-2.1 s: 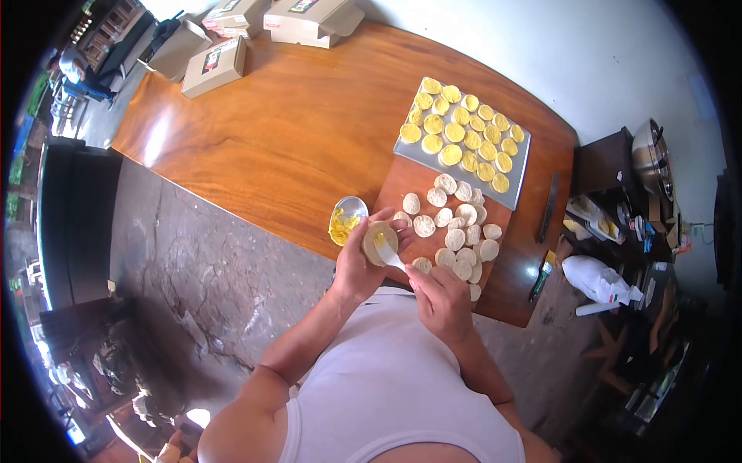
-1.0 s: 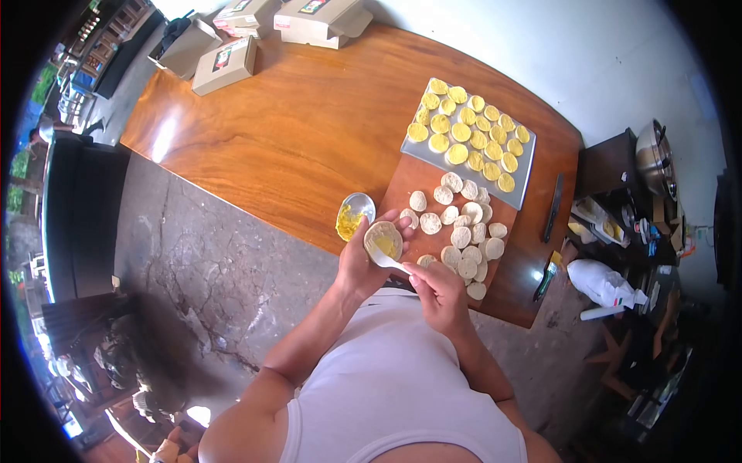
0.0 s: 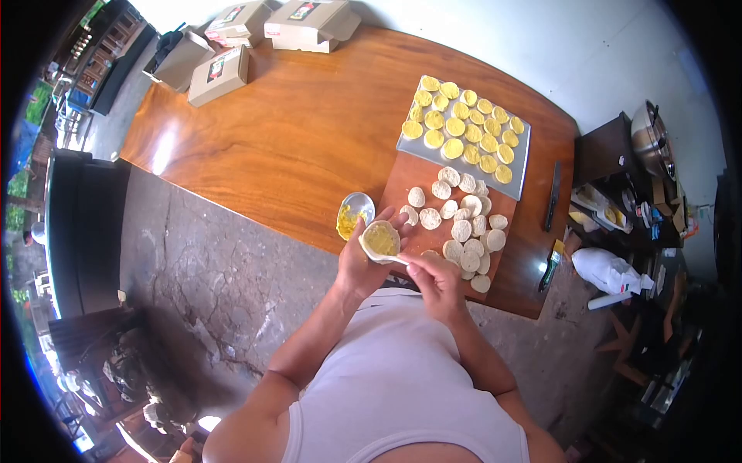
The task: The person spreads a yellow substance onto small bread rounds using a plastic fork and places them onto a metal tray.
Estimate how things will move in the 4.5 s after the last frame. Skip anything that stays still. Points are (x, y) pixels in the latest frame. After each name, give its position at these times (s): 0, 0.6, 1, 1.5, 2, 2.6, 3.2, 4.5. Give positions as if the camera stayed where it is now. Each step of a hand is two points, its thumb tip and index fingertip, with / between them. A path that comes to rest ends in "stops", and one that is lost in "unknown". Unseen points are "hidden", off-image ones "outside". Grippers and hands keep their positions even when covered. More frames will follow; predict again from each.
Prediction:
bread round with yellow spread: (380, 241) (321, 251) (320, 253) (324, 250) (326, 250) (330, 248) (331, 249) (317, 234)
white plastic fork: (390, 258) (397, 232) (368, 222) (364, 217) (361, 222) (359, 228) (363, 231) (346, 226)
left hand: (359, 218)/(394, 209) (303, 237)/(327, 227) (303, 240)/(324, 236) (310, 235)/(331, 231) (311, 233)/(332, 230) (316, 231)/(337, 230) (317, 231)/(339, 230) (302, 216)/(322, 214)
right hand: (409, 270)/(402, 256) (419, 241)/(414, 236) (376, 220)/(375, 220) (374, 213)/(373, 214) (368, 219)/(368, 219) (364, 225)/(364, 227) (368, 229)/(366, 234) (352, 224)/(350, 223)

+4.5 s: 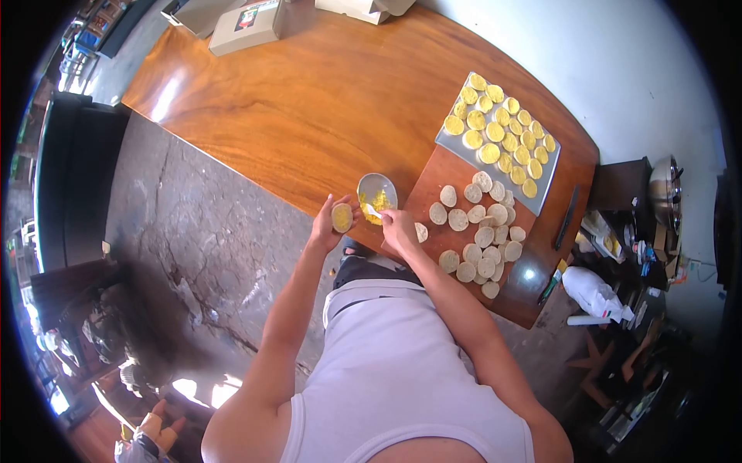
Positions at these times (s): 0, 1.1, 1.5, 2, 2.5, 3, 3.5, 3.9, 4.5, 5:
bread round with yellow spread: (342, 218) (348, 215) (330, 212) (317, 234) (338, 227) (411, 219) (439, 227) (445, 224) (442, 217) (448, 217)
white plastic fork: (377, 214) (397, 226) (388, 211) (378, 215) (418, 220) (434, 227) (455, 232) (464, 230) (479, 237) (469, 231)
left hand: (330, 196)/(350, 196) (340, 192)/(358, 195) (319, 189)/(338, 190) (302, 215)/(321, 213) (322, 209)/(344, 203) (390, 202)/(418, 195) (409, 211)/(438, 210) (423, 218)/(440, 216) (421, 211)/(436, 206) (432, 214)/(447, 207)
right hand: (384, 213)/(380, 211) (405, 231)/(403, 229) (400, 212)/(394, 214) (390, 213)/(385, 213) (437, 226)/(430, 227) (448, 233)/(443, 233) (468, 237)/(462, 236) (477, 237)/(473, 236) (495, 248)/(491, 247) (484, 254)/(488, 241)

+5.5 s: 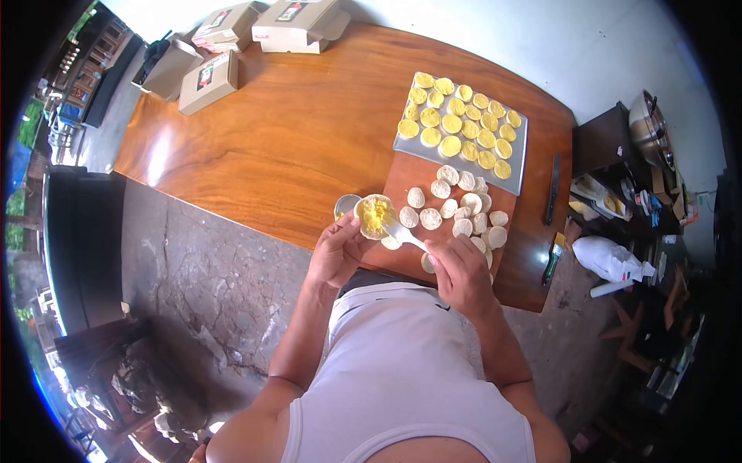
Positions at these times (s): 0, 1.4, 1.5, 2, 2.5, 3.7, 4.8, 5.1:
bread round with yellow spread: (374, 216) (401, 222) (400, 218) (385, 212) (400, 207) (405, 211) (390, 218) (398, 233)
white plastic fork: (406, 236) (415, 216) (409, 218) (406, 245) (414, 218) (434, 211) (431, 218) (412, 215)
left hand: (356, 218)/(371, 207) (378, 222)/(393, 205) (379, 221)/(393, 203) (367, 217)/(379, 200) (380, 219)/(391, 199) (383, 217)/(395, 205) (365, 222)/(370, 214) (376, 226)/(378, 221)
right hand: (437, 257)/(432, 244) (434, 241)/(430, 223) (428, 243)/(425, 226) (436, 254)/(427, 246) (436, 245)/(432, 225) (461, 235)/(458, 216) (455, 236)/(449, 222) (439, 240)/(430, 222)

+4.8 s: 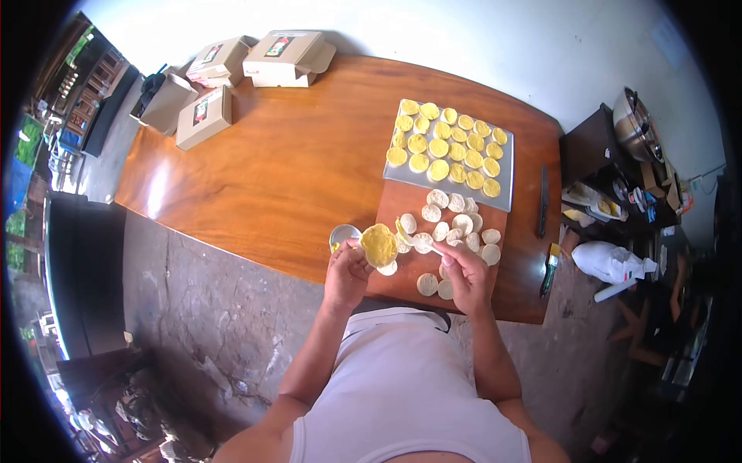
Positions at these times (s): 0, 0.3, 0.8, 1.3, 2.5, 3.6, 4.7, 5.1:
bread round with yellow spread: (379, 245) (387, 259) (386, 258) (393, 254) (402, 250) (392, 248) (386, 222) (392, 222)
white plastic fork: (417, 242) (398, 241) (416, 236) (401, 242) (420, 239) (420, 247) stops
left hand: (356, 250)/(360, 243) (365, 253)/(367, 248) (364, 254)/(365, 250) (371, 249)/(373, 247) (381, 252)/(382, 244) (374, 249)/(374, 243) (363, 223)/(368, 220) (369, 227)/(374, 222)
right hand: (442, 258)/(435, 245) (426, 263)/(415, 246) (438, 260)/(430, 242) (428, 268)/(419, 249) (450, 252)/(438, 245) (448, 250)/(434, 248) (445, 266)/(438, 253) (439, 263)/(431, 252)

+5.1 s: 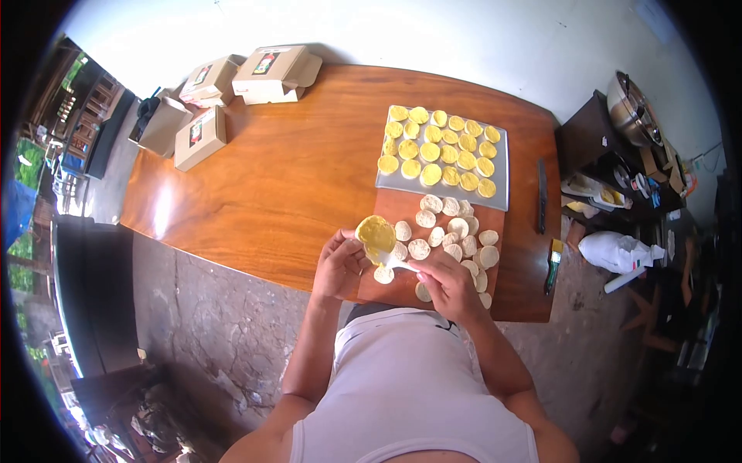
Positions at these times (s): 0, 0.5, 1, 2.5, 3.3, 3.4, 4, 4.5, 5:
bread round with yellow spread: (376, 235) (379, 248) (379, 244) (387, 240) (393, 239) (395, 236) (378, 223) (375, 217) (383, 216)
white plastic fork: (398, 263) (414, 248) (422, 243) (415, 232) (405, 231) (395, 238) (412, 234) (418, 254) (406, 236)
left hand: (353, 241)/(357, 236) (355, 247)/(358, 244) (356, 244)/(361, 242) (363, 244)/(368, 240) (372, 245)/(377, 239) (375, 243)/(380, 237) (362, 236)/(361, 230) (362, 232)/(358, 228) (370, 236)/(368, 235)
right hand: (422, 273)/(413, 263) (441, 262)/(432, 249) (447, 260)/(438, 244) (434, 257)/(433, 236) (432, 251)/(425, 234) (420, 257)/(409, 241) (437, 255)/(433, 239) (442, 271)/(436, 254) (425, 251)/(415, 250)

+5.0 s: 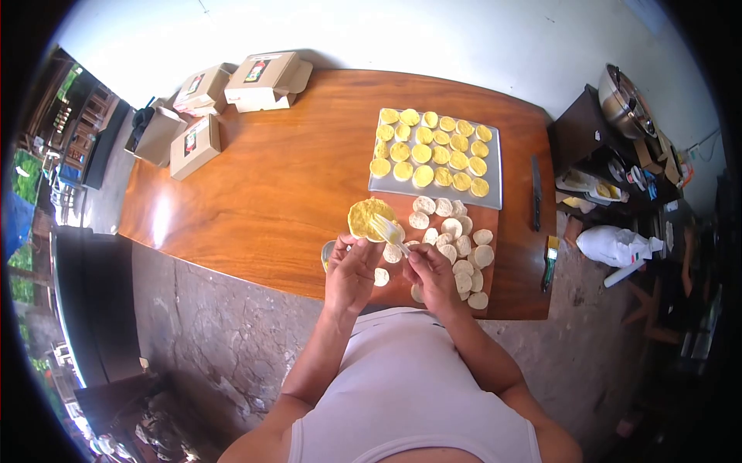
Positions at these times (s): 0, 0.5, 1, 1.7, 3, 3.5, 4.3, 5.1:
bread round with yellow spread: (371, 220) (352, 226) (285, 236) (210, 216) (372, 224) (374, 225) (380, 227) (362, 232)
white plastic fork: (395, 238) (390, 252) (389, 244) (383, 247) (385, 241) (394, 243) (391, 239) (401, 259)
left hand: (359, 240)/(357, 239) (340, 245)/(339, 247) (279, 255)/(275, 257) (211, 238)/(206, 239) (362, 241)/(357, 239) (362, 241)/(355, 238) (367, 245)/(362, 242) (344, 246)/(344, 243)
right hand: (415, 253)/(405, 252) (405, 267)/(400, 268) (403, 273)/(391, 260) (394, 269)/(391, 266) (412, 255)/(407, 243) (424, 256)/(419, 243) (420, 251)/(415, 242) (435, 263)/(426, 249)

